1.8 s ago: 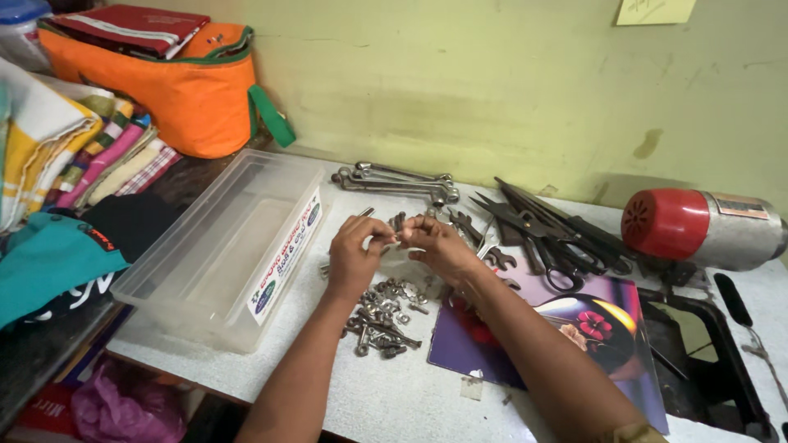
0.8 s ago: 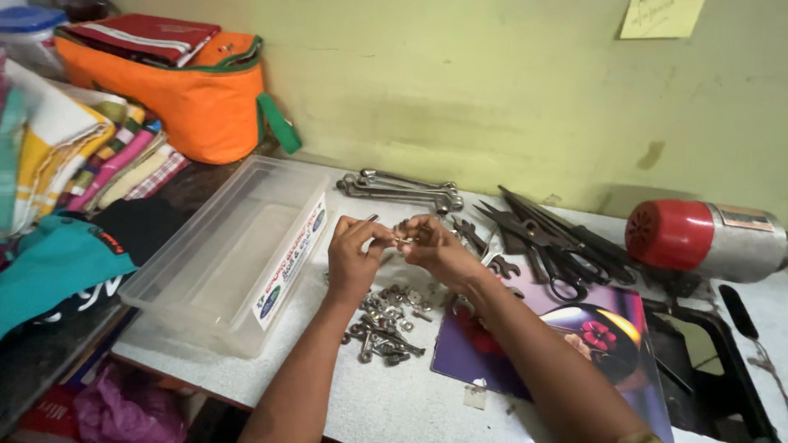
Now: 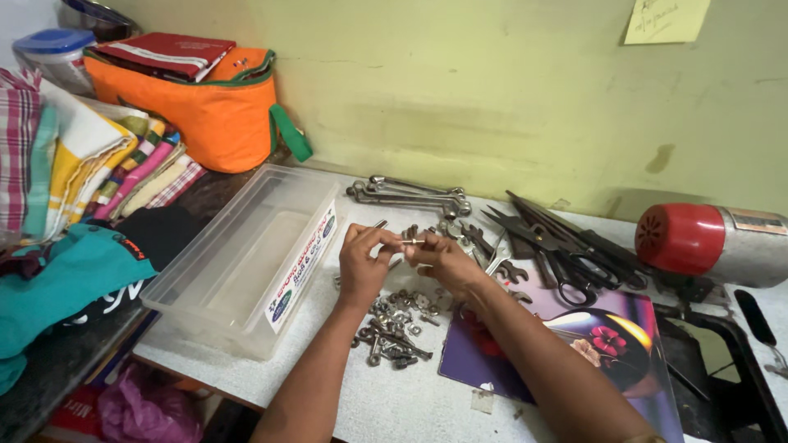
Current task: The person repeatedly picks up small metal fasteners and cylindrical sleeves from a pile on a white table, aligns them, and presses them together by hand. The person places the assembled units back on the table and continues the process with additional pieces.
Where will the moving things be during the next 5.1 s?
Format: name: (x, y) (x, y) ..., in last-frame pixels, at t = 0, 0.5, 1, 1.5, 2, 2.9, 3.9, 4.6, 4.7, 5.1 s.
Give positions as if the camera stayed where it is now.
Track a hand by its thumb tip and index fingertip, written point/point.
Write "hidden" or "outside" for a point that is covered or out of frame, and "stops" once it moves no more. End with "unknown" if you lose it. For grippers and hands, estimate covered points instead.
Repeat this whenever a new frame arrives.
left hand: (395, 246)/(396, 243) (394, 245)/(391, 243) (394, 244)/(391, 242) (396, 247)/(393, 243) (398, 246)/(394, 242) (402, 237)/(389, 243) (398, 234)/(385, 241) (402, 236)/(387, 242) (403, 237)/(386, 244) (386, 231)/(388, 268)
right hand: (405, 246)/(404, 250) (413, 261)/(416, 229) (413, 256)/(414, 233) (417, 242)/(412, 242) (415, 228)/(405, 250) (413, 246)/(412, 235) (410, 255)/(415, 226) (415, 233)/(405, 250) (414, 234)/(407, 251) (412, 246)/(407, 240)

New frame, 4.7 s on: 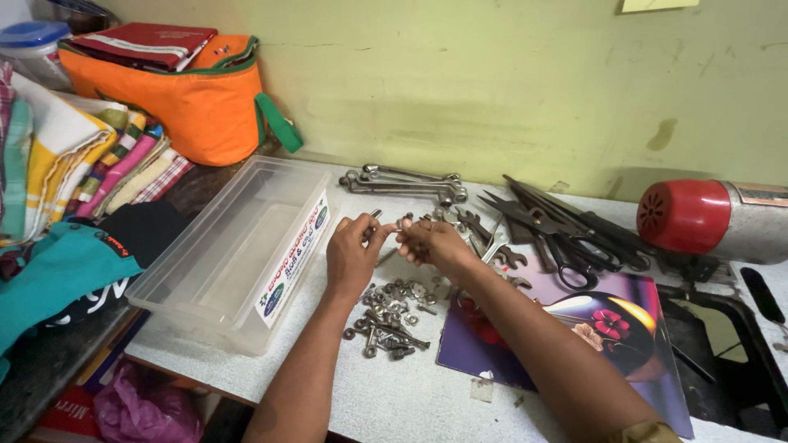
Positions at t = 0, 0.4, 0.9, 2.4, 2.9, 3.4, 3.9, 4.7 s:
brassy steel bolt: (398, 230) (390, 239) (396, 232) (381, 255) stops
left hand: (393, 226)/(377, 234) (378, 220)/(381, 258) (378, 224)/(388, 242) (352, 230)/(348, 226) (336, 223)/(336, 217) (333, 235)/(343, 224) (334, 244)/(346, 232) (362, 234)/(364, 227)
right hand: (406, 223)/(400, 240) (404, 234)/(400, 229) (409, 234)/(409, 225) (407, 274)/(402, 244) (412, 263)/(408, 257) (425, 257)/(424, 253) (432, 254)/(420, 256) (420, 255)/(411, 257)

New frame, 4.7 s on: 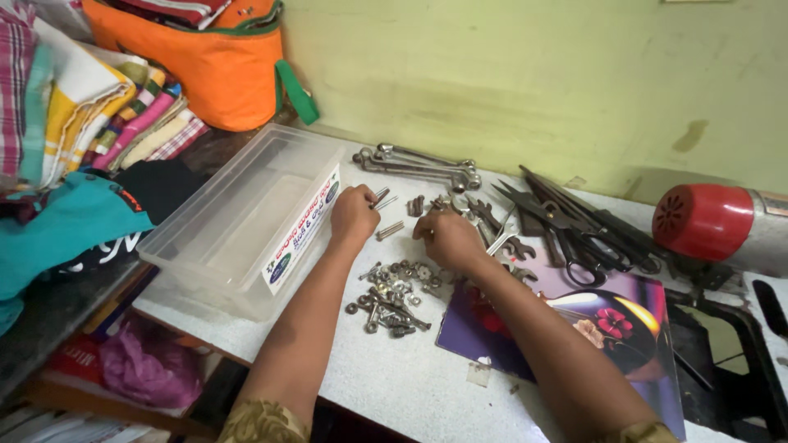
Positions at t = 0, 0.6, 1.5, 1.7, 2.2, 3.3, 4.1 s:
brassy steel bolt: (392, 233) (392, 233) (392, 233) (392, 233) hidden (366, 199) (366, 199)
brassy steel bolt: (389, 228) (389, 228) (389, 228) (390, 229) hidden (363, 199) (363, 199)
long silver bolt: (379, 194) (367, 193) (342, 191) stops
long dark bolt: (382, 199) (365, 197) (339, 208) (344, 217) (342, 215) (306, 265) (306, 265)
left hand: (370, 209)/(373, 202) (378, 198)/(377, 189) (351, 210)/(352, 201) (349, 231)/(354, 221) (349, 236)/(350, 224) (351, 355)/(389, 353) (412, 425)/(448, 423)
right hand: (428, 234)/(418, 235) (426, 232)/(417, 232) (417, 235)/(413, 231) (396, 236)/(400, 226) (376, 225)/(370, 224) (376, 277)/(373, 269) (384, 261)/(382, 258)

